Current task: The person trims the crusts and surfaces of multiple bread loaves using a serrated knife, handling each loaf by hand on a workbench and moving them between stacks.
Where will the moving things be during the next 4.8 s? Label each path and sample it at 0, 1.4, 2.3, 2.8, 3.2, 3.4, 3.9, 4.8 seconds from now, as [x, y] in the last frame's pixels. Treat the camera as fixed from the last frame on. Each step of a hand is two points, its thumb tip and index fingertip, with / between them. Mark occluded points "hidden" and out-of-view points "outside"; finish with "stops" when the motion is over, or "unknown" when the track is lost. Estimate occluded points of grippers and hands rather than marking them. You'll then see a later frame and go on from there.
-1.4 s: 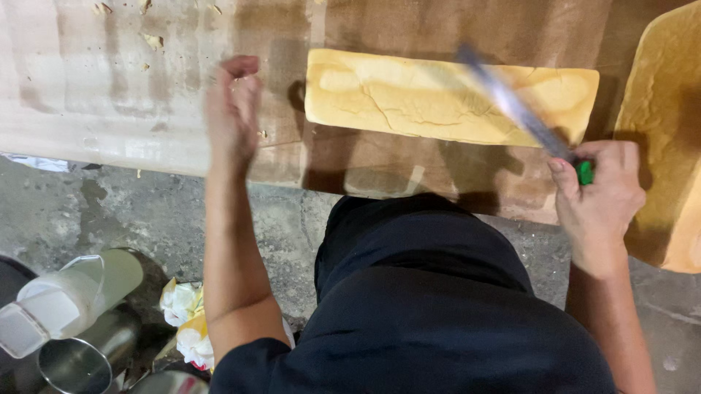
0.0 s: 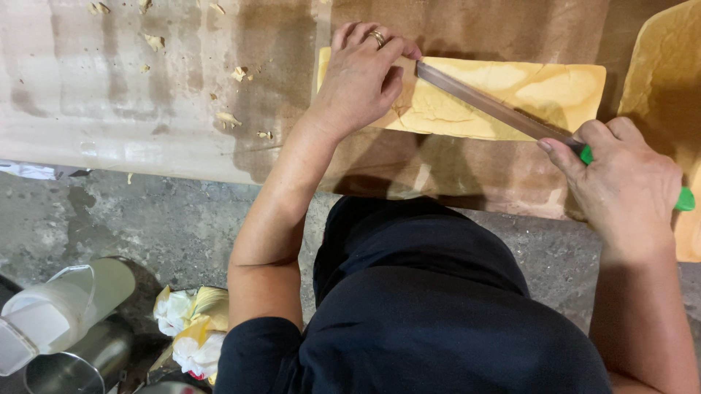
serrated knife with green handle: [531, 126] [592, 132] [529, 123] [453, 124] [453, 127] [454, 129] [457, 139] [455, 158]
long golden bread loaf: [460, 96] [442, 118] [449, 121] [445, 133] [442, 133] [442, 134] [448, 142] [448, 142]
left hand: [396, 72]/[412, 55] [319, 88]/[319, 82] [392, 117]/[387, 69] [339, 93]/[340, 71] [337, 94]/[341, 72] [336, 98]/[342, 74] [260, 69]/[267, 81] [339, 111]/[329, 103]
right hand: [544, 145]/[587, 152] [554, 147]/[559, 129] [544, 158]/[556, 165] [464, 142]/[494, 143] [465, 142]/[495, 145] [465, 141]/[493, 143] [467, 153]/[495, 152] [467, 170]/[492, 165]

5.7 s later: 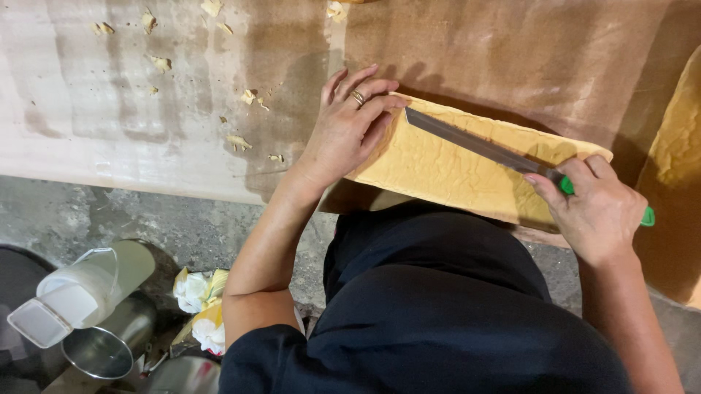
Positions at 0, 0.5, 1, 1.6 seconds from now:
serrated knife with green handle: [520, 164] [519, 178] [645, 154] [588, 187]
long golden bread loaf: [473, 159] [475, 158] [458, 159] [470, 125]
left hand: [390, 119]/[402, 106] [399, 158]/[396, 127] [506, 197]/[532, 144] [357, 131]/[339, 93]
right hand: [528, 179]/[563, 187] [533, 191]/[564, 192] [607, 188]/[607, 195] [548, 187]/[568, 162]

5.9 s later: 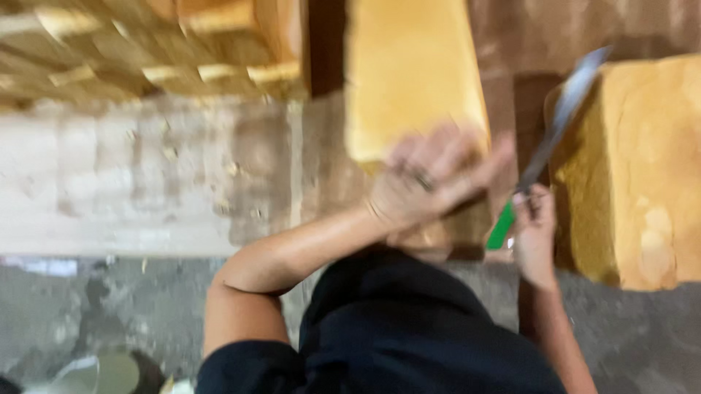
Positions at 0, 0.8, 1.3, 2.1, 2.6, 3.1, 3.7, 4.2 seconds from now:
serrated knife with green handle: [544, 151] [545, 185] [493, 246] [497, 247] [510, 237] [537, 164] [516, 189] [551, 155]
long golden bread loaf: [414, 77] [464, 171] [467, 171] [465, 168] [470, 171] [477, 163] [471, 164] [470, 159]
left hand: [454, 164]/[485, 141] [422, 104]/[411, 76] [400, 210]/[405, 193] [400, 208]/[405, 191] [290, 159]/[293, 168] [447, 141]/[443, 104] [448, 123]/[450, 91] [411, 86]/[397, 73]
right hand: [515, 196]/[520, 188] [519, 202]/[522, 197] [507, 262]/[531, 268] [507, 262]/[537, 269] [532, 259]/[544, 261] [521, 177]/[524, 165] [527, 207]/[543, 219] [532, 165]/[530, 159]

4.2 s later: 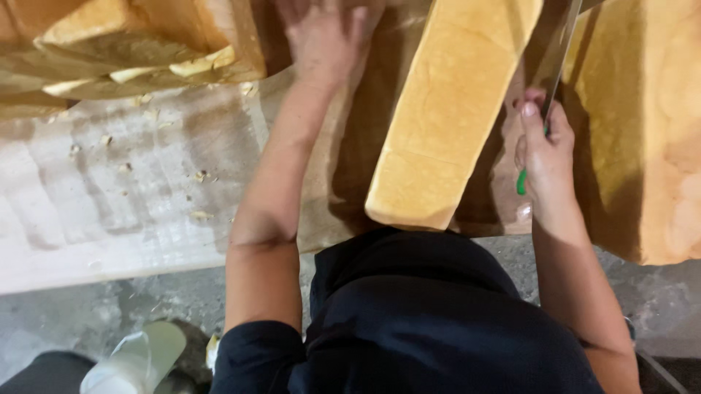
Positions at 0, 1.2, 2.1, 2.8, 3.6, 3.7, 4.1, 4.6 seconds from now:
serrated knife with green handle: [554, 88] outside [550, 171] [609, 127] hidden hidden hidden [676, 58]
long golden bread loaf: [455, 104] [484, 137] [397, 203] [377, 217] [547, 100] [548, 104] [532, 84] [359, 157]
left hand: [369, 16]/outside [411, 215]/[393, 82] [378, 292]/[335, 204] [354, 307]/[308, 223] [395, 176]/[368, 117] [392, 160]/[376, 111] [350, 139]/[323, 81] [284, 286]/[146, 65]
right hand: [530, 105]/[529, 93] [692, 203]/[642, 128] [600, 209]/[642, 179] [645, 153]/[660, 144] [548, 78]/[525, 60] [533, 80]/[511, 63] [538, 89]/[521, 68] [591, 117]/[581, 104]

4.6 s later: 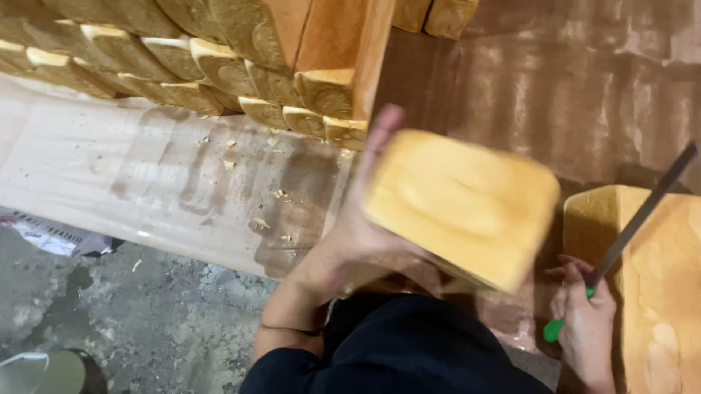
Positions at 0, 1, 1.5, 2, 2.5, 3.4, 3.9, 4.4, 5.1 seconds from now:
serrated knife with green handle: [619, 246] [599, 255] [615, 259] [605, 269] outside [542, 225] [510, 245] [481, 263] [540, 267]
long golden bread loaf: [460, 208] [491, 231] [491, 237] [509, 205] outside hidden hidden hidden hidden
long golden bread loaf: [332, 49] [332, 49] [332, 49] [332, 49] [332, 49] [332, 49] [332, 49] [349, 65] [401, 119]
left hand: [419, 244]/[396, 131] [385, 274]/[377, 213] [459, 294]/[443, 207] [475, 225]/[470, 174] outside/[675, 214] [433, 244]/[438, 210] [282, 129]/[231, 103] [384, 89]/[347, 66] [431, 169]/[434, 131]
right hand: [572, 269]/[566, 261] [616, 273]/[558, 253] [594, 284]/[552, 273] [559, 316]/[551, 285] outside [534, 274]/[541, 269] [396, 259]/[397, 243] [471, 297]/[478, 290] [514, 299]/[522, 295]

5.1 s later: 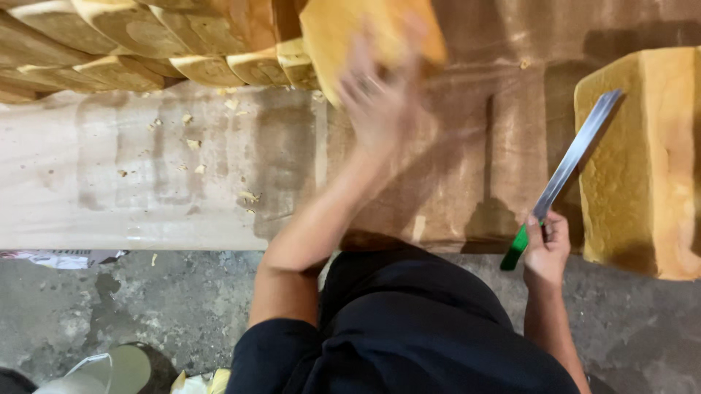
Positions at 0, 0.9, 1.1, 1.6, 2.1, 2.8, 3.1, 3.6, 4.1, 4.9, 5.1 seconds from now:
serrated knife with green handle: [559, 181] [540, 227] [533, 243] [541, 260] [547, 262] [589, 234] [563, 222] [528, 299] [539, 297] [535, 291] [518, 296]
long golden bread loaf: [370, 38] [459, 156] [466, 149] [463, 143] [468, 141] [492, 139] [492, 139] [484, 157] [473, 162] stops
left hand: [419, 94]/[414, 46] [408, 67]/[403, 52] [451, 145]/[461, 134] [458, 181]/[468, 173] [459, 184]/[470, 177] [337, 131]/[330, 126] [412, 106]/[404, 91] [441, 230]/[451, 221] [439, 230]/[444, 221] [442, 238]/[444, 225] [416, 225]/[420, 218]
right hand: [531, 219]/[539, 214] [539, 251]/[534, 255] [541, 264]/[559, 276] [543, 276]/[573, 298] [552, 280]/[584, 302] [562, 271]/[562, 272] [544, 262]/[537, 258] [534, 312]/[563, 325] [541, 313]/[576, 329] [541, 308]/[564, 316] [532, 313]/[552, 320]

